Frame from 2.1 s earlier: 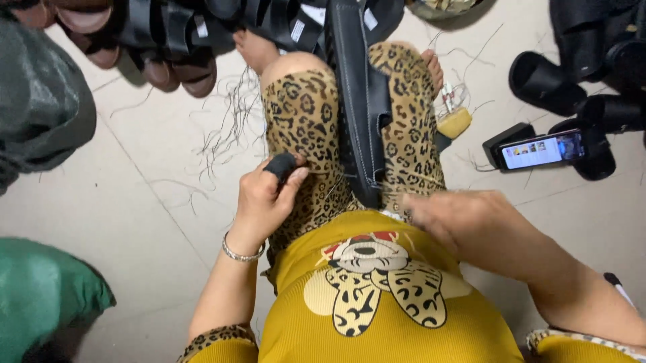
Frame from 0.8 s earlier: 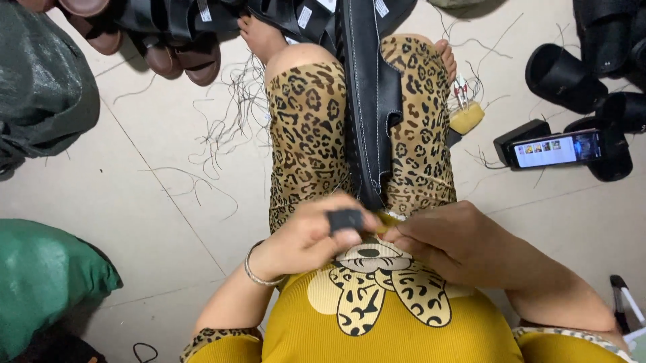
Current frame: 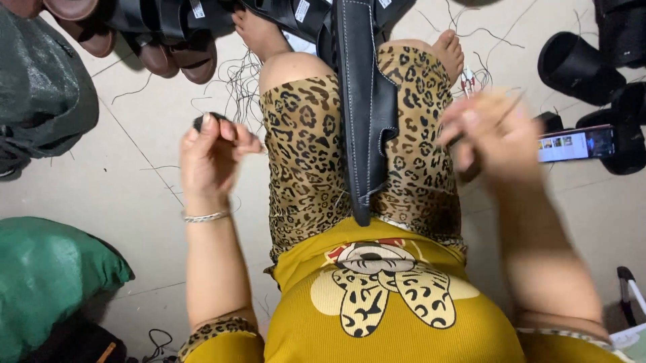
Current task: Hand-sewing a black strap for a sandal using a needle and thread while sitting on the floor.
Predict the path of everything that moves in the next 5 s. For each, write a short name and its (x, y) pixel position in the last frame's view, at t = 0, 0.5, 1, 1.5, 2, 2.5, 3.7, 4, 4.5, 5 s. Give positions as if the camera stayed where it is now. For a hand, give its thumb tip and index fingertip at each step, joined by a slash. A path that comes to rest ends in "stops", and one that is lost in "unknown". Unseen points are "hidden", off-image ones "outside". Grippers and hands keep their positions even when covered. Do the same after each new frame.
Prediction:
black sandal with white stitching: (364, 111) (376, 114) (373, 111) (378, 118) (370, 117) (370, 117) (370, 117) (370, 117) (375, 116) (372, 112)
metal sewing awl: hidden (412, 194) (418, 194) (403, 189) (514, 206) hidden (458, 148) (473, 151) (421, 188) (384, 188)
thin sewing thread: (394, 184) (375, 196) (369, 194) (362, 193) (392, 194) (360, 187) (357, 218) (348, 198) (351, 194) (354, 191)
left hand: (211, 119)/(226, 130) (370, 220)/(351, 142) (380, 213)/(346, 143) (336, 213)/(343, 201) (330, 187)/(326, 171) (320, 182)/(318, 158) (345, 241)/(333, 258) (264, 179)/(252, 157) (373, 212)/(357, 147) (362, 206)/(350, 158)
right hand: (462, 134)/(471, 136) (422, 213)/(388, 192) (430, 222)/(392, 187) (396, 198)/(391, 173) (503, 218)/(477, 178) (418, 196)/(408, 178) (446, 139)/(447, 188) (478, 159)/(469, 125) (426, 210)/(388, 188) (381, 195)/(372, 168)

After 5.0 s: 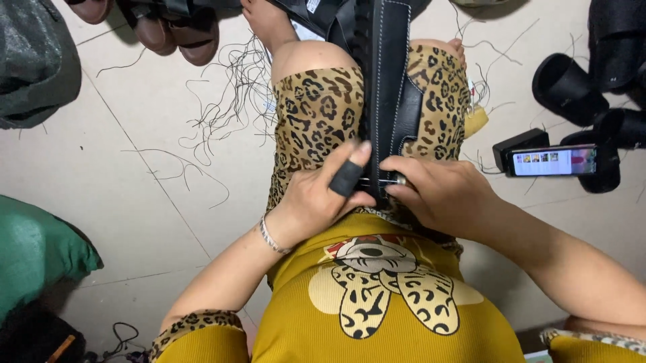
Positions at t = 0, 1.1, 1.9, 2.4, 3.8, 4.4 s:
black sandal with white stitching: (391, 101) (389, 100) (389, 100) (389, 100) (367, 89) (357, 156)
metal sewing awl: (397, 180) (475, 210) (491, 182) (499, 168) (392, 173) (467, 203)
thin sewing thread: (365, 182) (374, 181) (378, 187) (377, 177) hidden (364, 225)
left hand: (370, 198)/(364, 147) (350, 182)/(339, 178) (333, 207)/(335, 188) (286, 170)/(293, 151) (371, 190)/(347, 134) (298, 225)/(298, 190)
right hand: (393, 187)/(385, 159) (442, 240)/(432, 215) (407, 158)/(405, 157) (482, 154)/(488, 129) (370, 177)/(376, 145) (438, 202)/(445, 165)

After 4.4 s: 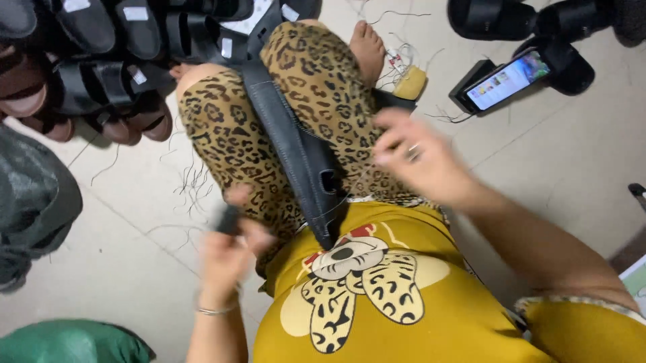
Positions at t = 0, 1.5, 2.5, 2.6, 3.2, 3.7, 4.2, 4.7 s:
black sandal with white stitching: (296, 151) (310, 143) (313, 139) (309, 135) (293, 129) (270, 131) stops
metal sewing awl: (412, 153) (328, 208) (373, 198) (373, 188) (397, 148) (481, 131) (491, 130) (499, 126)
thin sewing thread: (323, 212) hidden (333, 208) (335, 204) (339, 193) (323, 186) (320, 182) (320, 181)
left hand: (264, 234)/(253, 202) (323, 228)/(299, 189) (334, 219)/(324, 224) (339, 213)/(331, 224) (342, 207)/(316, 214) (311, 186)/(301, 197) (302, 185)/(292, 205) (302, 183)/(292, 203)
right hand: (384, 163)/(376, 126) (340, 211)/(340, 202) (354, 213)/(350, 210) (349, 194)/(353, 201) (409, 129)/(396, 119) (480, 135)/(493, 109) (491, 133)/(500, 106) (499, 129)/(512, 101)

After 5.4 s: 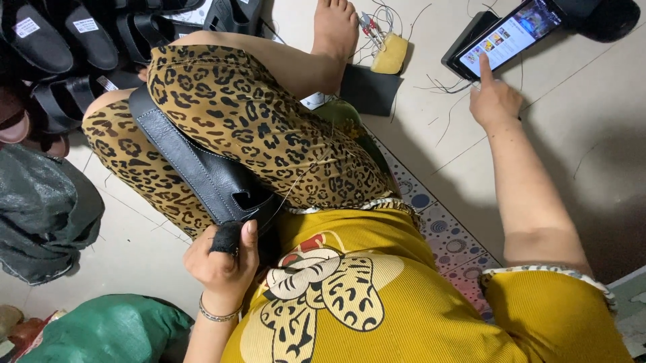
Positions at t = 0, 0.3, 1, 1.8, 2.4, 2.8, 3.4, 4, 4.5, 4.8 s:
black sandal with white stitching: (202, 166) (201, 167) (205, 165) (204, 168) (201, 170) (199, 169) (199, 169) (199, 168) (221, 168) (236, 175)
metal sewing awl: (476, 86) (475, 88) (474, 91) (470, 92) (433, 108) (465, 93) (449, 101) (396, 100) (372, 123) (387, 137)
thin sewing thread: (289, 192) (289, 192) (291, 192) (291, 194) (291, 189) (291, 189) (293, 189) (281, 187) (316, 154) (297, 203)
left hand: (245, 217)/(235, 244) (244, 217)/(235, 243) (246, 216)/(237, 245) (244, 218)/(237, 242) (244, 217)/(236, 242) (243, 217)/(236, 245) (247, 218)/(235, 246) (264, 219)/(251, 227) (286, 221)/(267, 231) (273, 235)/(275, 234)
right hand: (475, 90)/(485, 54) (474, 94)/(487, 58) (471, 94)/(485, 59) (469, 93)/(482, 57) (436, 112)/(448, 80) (465, 95)/(484, 57) (450, 104)/(465, 73) (384, 102)/(387, 77) (350, 119)/(341, 93) (357, 137)/(342, 114)

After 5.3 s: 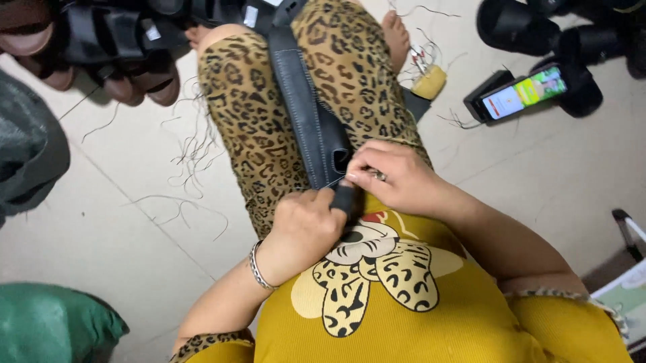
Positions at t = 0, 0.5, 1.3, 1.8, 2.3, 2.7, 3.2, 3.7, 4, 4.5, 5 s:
black sandal with white stitching: (313, 121) (320, 120) (320, 120) (320, 120) (320, 120) (320, 120) (320, 120) (320, 120) (326, 113) (337, 116) (335, 114)
metal sewing awl: (376, 174) (364, 185) (357, 184) (392, 180) (421, 176) (422, 178) (406, 177) (391, 177) (379, 176) (391, 185) (341, 184)
thin sewing thread: (336, 182) (320, 206) (314, 208) (331, 199) (345, 193) (339, 188) (350, 162) (322, 187) (345, 183) hidden hidden
left hand: (343, 202)/(333, 218) (341, 240)/(329, 243) (296, 272)/(293, 273) (270, 185)/(280, 157) (262, 193)/(279, 191) (213, 123)/(220, 107) (166, 103)/(184, 107) (317, 188)/(298, 145) (342, 207)/(316, 137) (354, 202)/(323, 141) (345, 195)/(314, 146)
right hand: (354, 179)/(353, 179) (338, 202)/(345, 205) (330, 208)/(327, 210) (389, 151)/(382, 147) (400, 183)/(386, 151) (395, 190)/(380, 155) (385, 144)/(399, 176) (395, 197)/(369, 178) (385, 196)/(355, 183) (415, 210)/(370, 179) (355, 187)/(352, 171)

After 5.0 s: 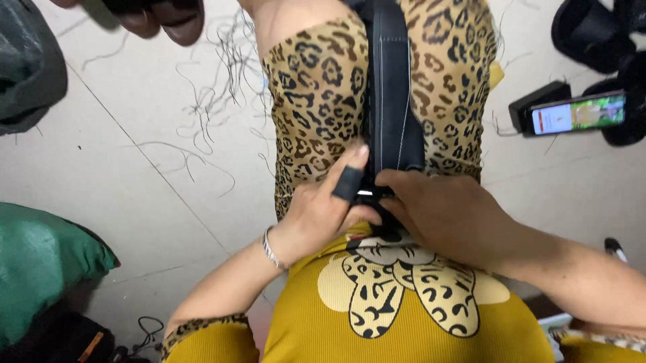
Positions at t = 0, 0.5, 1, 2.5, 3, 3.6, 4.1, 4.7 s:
metal sewing awl: (376, 194) (398, 195) (422, 196) hidden (411, 198) (493, 178) (470, 178) (439, 179)
thin sewing thread: hidden hidden (384, 198) (354, 187) (378, 184) (390, 194) (369, 196) (354, 171)
left hand: (376, 205)/(359, 149) (359, 212)/(361, 200) (363, 206)/(367, 185) (186, 139)/(192, 137) unknown
right hand: (392, 201)/(390, 181) (446, 210)/(435, 190) (425, 218)/(400, 197) (420, 237)/(416, 246) (407, 182)/(403, 187) (476, 166)/(482, 150) (461, 213)/(455, 245) (427, 212)/(402, 180)

